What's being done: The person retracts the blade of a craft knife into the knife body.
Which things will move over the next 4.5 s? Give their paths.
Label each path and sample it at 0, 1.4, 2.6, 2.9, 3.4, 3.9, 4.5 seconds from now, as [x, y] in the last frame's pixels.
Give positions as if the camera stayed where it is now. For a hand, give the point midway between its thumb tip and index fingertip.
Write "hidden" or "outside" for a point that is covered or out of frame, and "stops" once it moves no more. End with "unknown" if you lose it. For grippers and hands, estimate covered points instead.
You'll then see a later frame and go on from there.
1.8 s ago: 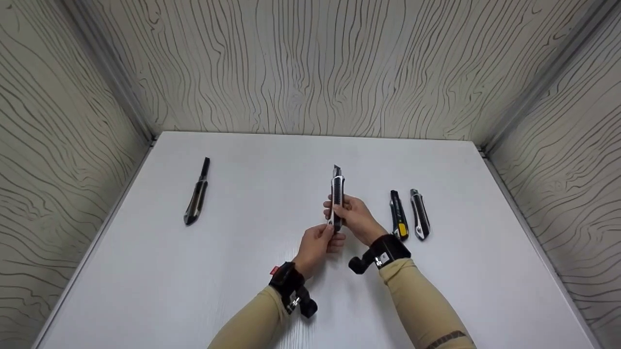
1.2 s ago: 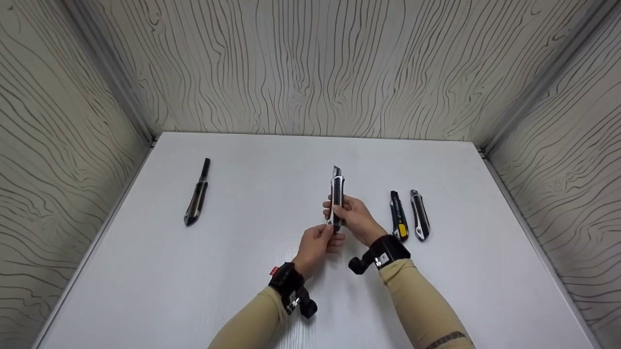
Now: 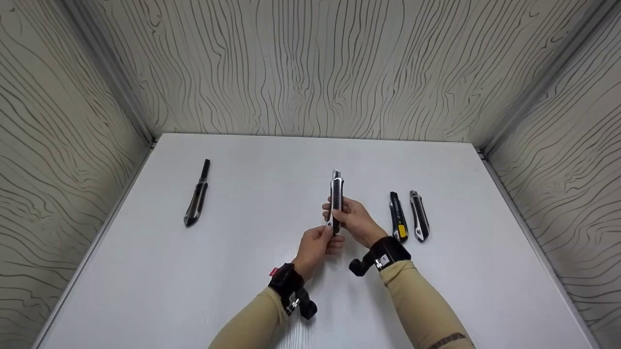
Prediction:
silver and black craft knife: [337, 202] [335, 202] [344, 205] [355, 206] [372, 208] [371, 212] [373, 219]
left hand: [343, 238] [342, 238] [352, 241] [363, 242] [379, 244] [377, 251] [360, 244]
right hand: [338, 213] [338, 215] [349, 219] [361, 219] [378, 220] [376, 224] [379, 228]

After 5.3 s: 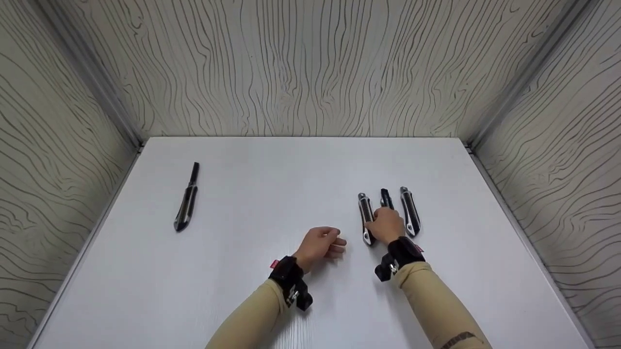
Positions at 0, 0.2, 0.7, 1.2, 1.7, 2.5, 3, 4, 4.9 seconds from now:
silver and black craft knife: [186, 205] [186, 205] [186, 205] [186, 205] [188, 201] [189, 203] [194, 194] [277, 193] [323, 212]
left hand: [347, 240] [343, 239] [313, 225] [246, 216] [196, 224] [196, 228] [203, 220] [280, 220] [324, 238]
right hand: [377, 233] [378, 230] [365, 214] [319, 224] [296, 230] [299, 230] [303, 228] [324, 225] [335, 209]

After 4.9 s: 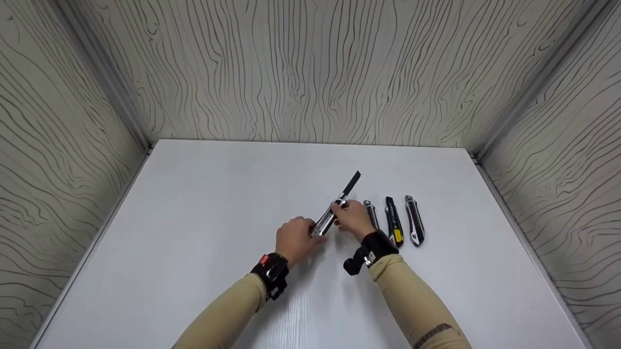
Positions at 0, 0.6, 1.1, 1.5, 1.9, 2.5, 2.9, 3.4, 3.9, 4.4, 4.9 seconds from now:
left hand: [328, 243] [333, 245] [336, 247] [340, 246] [341, 248] [343, 248] [342, 248] stops

